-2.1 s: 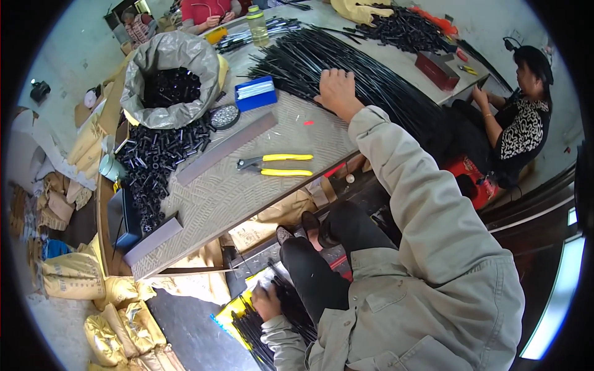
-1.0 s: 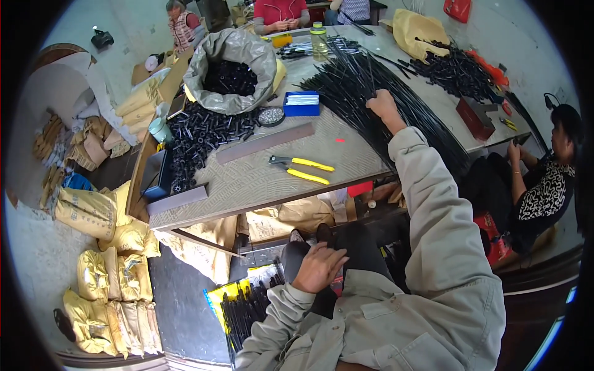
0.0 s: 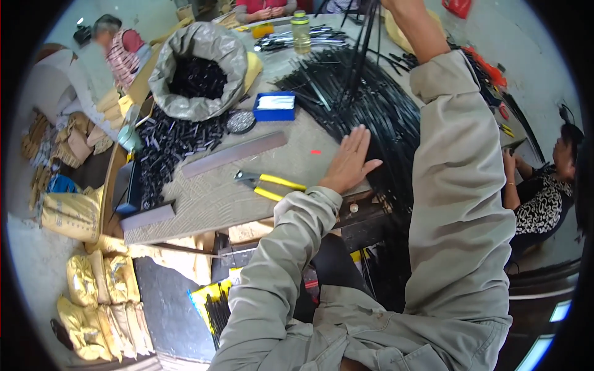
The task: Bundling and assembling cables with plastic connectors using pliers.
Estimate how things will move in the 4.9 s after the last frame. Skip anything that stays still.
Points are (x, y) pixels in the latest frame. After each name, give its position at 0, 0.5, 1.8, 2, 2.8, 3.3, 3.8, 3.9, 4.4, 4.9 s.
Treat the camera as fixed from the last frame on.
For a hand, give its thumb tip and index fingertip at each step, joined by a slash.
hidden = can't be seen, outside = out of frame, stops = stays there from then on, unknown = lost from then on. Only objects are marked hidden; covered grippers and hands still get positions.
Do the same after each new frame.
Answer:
bundle of thin black ribs: (364, 46) (326, 66) (291, 166) (293, 173) (252, 173) (274, 173) (271, 180) (263, 169) (235, 175) (238, 175)
single black rib: hidden hidden hidden hidden (336, 114) (335, 169) (309, 173) (314, 180) (270, 87) hidden
left hand: (379, 166)/(368, 134) (372, 264)/(380, 242) (294, 155)/(306, 138) (296, 159)/(311, 136) (257, 155)/(271, 141) (280, 154)/(292, 140) (270, 151)/(285, 141) (263, 142)/(280, 134) (249, 155)/(258, 140) (257, 177)/(266, 153)
right hand: outside (313, 42)/(320, 52) (306, 199)/(294, 199) (315, 210)/(300, 207) (379, 155)/(360, 148) (304, 127)/(306, 119) (301, 184)/(303, 158) (312, 200)/(316, 175) (327, 84)/(322, 95) (383, 126)/(388, 125)

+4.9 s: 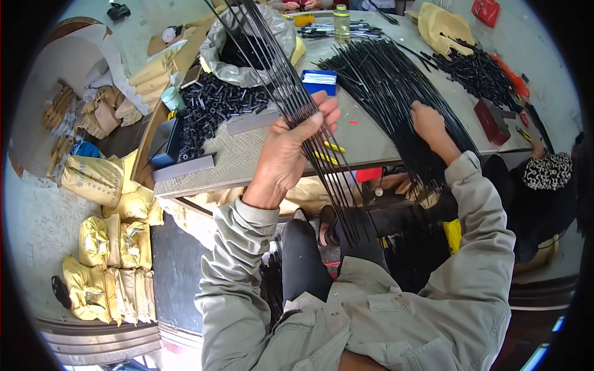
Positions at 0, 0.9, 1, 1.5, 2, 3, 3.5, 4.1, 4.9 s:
bundle of thin black ribs: (299, 111) (317, 128) (316, 128) (310, 139) (286, 151) (317, 176) (319, 229) (283, 171) (280, 157)
single black rib: (410, 104) (339, 38) (354, 22) hidden hidden hidden hidden hidden hidden
left hand: (317, 112)/(322, 98) (336, 128)/(339, 111) (336, 131)/(337, 112) (320, 125)/(321, 105) (295, 127)/(292, 104) (308, 142)/(303, 121) (291, 172)/(293, 158) (275, 113)/(288, 99) (293, 184)/(292, 145)
right hand: (412, 107)/(416, 107) (365, 23)/(367, 29) (374, 18)/(380, 20) (395, 109)/(402, 101) (495, 214)/(494, 201) (326, 195)/(319, 204) (331, 248)/(325, 256) (308, 227)/(298, 224) (315, 195)/(317, 187)

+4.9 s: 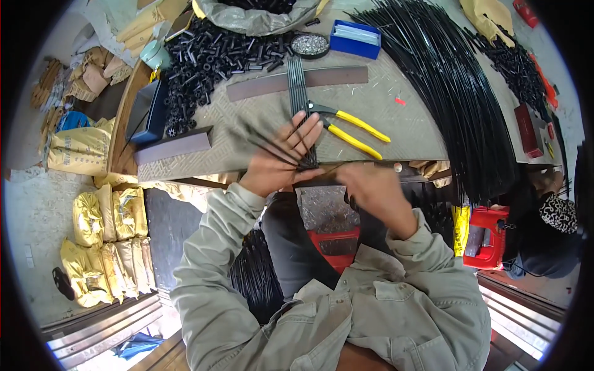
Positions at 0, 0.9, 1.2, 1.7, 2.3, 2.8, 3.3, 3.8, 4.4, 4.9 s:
bundle of thin black ribs: (303, 134) (308, 127) (313, 130) (305, 147) (305, 147) (305, 148) (304, 149) (308, 147) (308, 151) (308, 158)
thin silver wire: hidden hidden hidden hidden hidden hidden hidden hidden (349, 28) (309, 68)
left hand: (318, 171)/(321, 121) (313, 168)/(318, 121) (319, 170)/(326, 121) (302, 150)/(316, 117) (302, 150)/(314, 117) (310, 157)/(316, 118) (314, 159)/(317, 117) (301, 148)/(316, 114) (325, 184)/(316, 125) (324, 186)/(316, 129)
right hand: (344, 187)/(347, 175) (365, 32)/(364, 32) (366, 31)/(364, 31) (330, 64)/(323, 59) (331, 58)/(322, 56) (329, 57)/(320, 56) (314, 56)/(309, 54) (354, 32)/(356, 33) (359, 30)/(359, 30) (328, 64)/(319, 63)

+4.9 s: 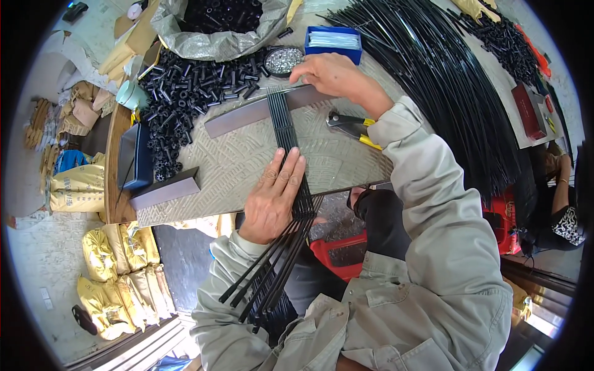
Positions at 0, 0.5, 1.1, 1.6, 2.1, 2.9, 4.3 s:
bundle of thin black ribs: (299, 190) (299, 193) (301, 193) (301, 189) (301, 186) (295, 174) (295, 246)
thin silver wire: (288, 87) (284, 88) (286, 87) (279, 87) (278, 82) (272, 92) hidden
thin silver wire: hidden hidden hidden hidden hidden (346, 65) (303, 243)
right hand: (308, 80)/(298, 80) (305, 80)/(294, 80) (306, 77)/(298, 79) (295, 78)/(290, 74) (312, 48)/(314, 47) (370, 96)/(348, 89) (335, 233)/(325, 241)

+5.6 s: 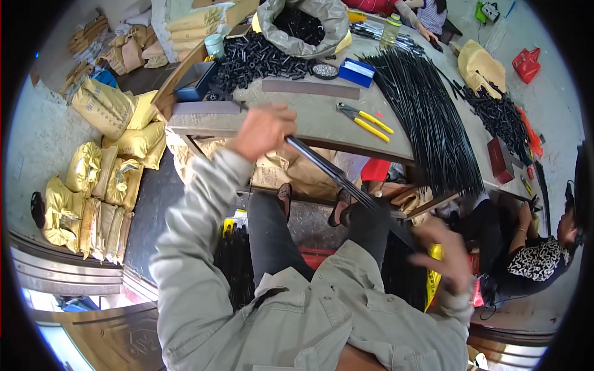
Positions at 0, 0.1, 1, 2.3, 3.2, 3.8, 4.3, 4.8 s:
bundle of thin black ribs: (320, 162) (276, 126) (319, 212) (307, 185) (309, 198) (304, 197) (301, 193) (305, 201)
thin silver wire: hidden hidden (316, 201) (308, 168) (308, 172) (302, 169) stops
thin silver wire: hidden hidden (316, 205) (308, 170) (309, 174) (302, 172) stops
black plastic notched connector: hidden hidden hidden hidden hidden hidden (286, 56) (292, 89)
left hand: (299, 152)/(284, 133) (289, 153)/(284, 134) (320, 208)/(327, 204) (312, 172)/(318, 179) (314, 176)/(321, 184) (308, 174)/(316, 183) (305, 173)/(312, 181) (306, 170)/(314, 182)
right hand: (415, 259)/(418, 235) (359, 239)/(355, 224) (315, 250)/(312, 244) (313, 44)/(305, 37) (288, 67)/(294, 58) (298, 75)/(297, 71) (284, 62)/(286, 51) (296, 85)/(296, 83)

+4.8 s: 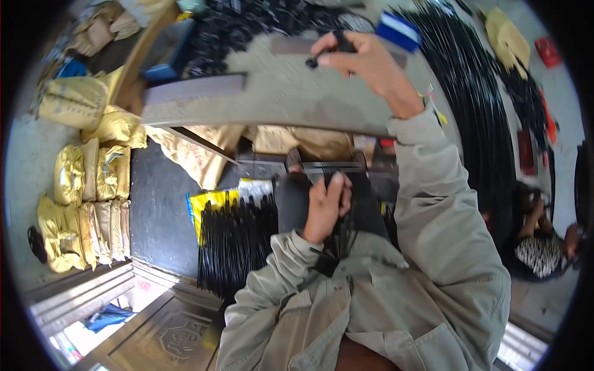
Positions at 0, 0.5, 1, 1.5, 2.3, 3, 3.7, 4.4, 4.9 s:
bundle of thin black ribs: (340, 213) (373, 263) (386, 267) (388, 280) (391, 281) (385, 280) (386, 275) (380, 271) (386, 276)
thin silver wire: (329, 164) (380, 190) (398, 203) (401, 219) (406, 221) (402, 210) (396, 211) (382, 207) (384, 216)
thin silver wire: (329, 170) (380, 195) (398, 209) (400, 224) (406, 226) (401, 215) (395, 217) (382, 213) (384, 222)
black plastic notched connector: (317, 60) (389, 180) (408, 193) (398, 209) (396, 207) (390, 211) (380, 205) (370, 205) (370, 223)
black plastic tube connector: (342, 42) (402, 163) (425, 174) (417, 183) (408, 181) (404, 185) (415, 193) (400, 223) (400, 235)
left hand: (339, 173)/(347, 186) (367, 197)/(376, 199) (386, 223)/(382, 218) (392, 237)/(384, 216) (397, 237)/(388, 213) (395, 228)/(384, 215) (386, 228)/(378, 210) (371, 225)/(361, 210) (373, 231)/(364, 217)
right hand: (326, 55)/(322, 51) (388, 182)/(384, 173) (412, 188)/(399, 182) (401, 201)/(393, 196) (388, 195)/(399, 193) (377, 203)/(402, 195) (411, 179)/(402, 188) (381, 221)/(378, 211) (379, 234)/(378, 227)

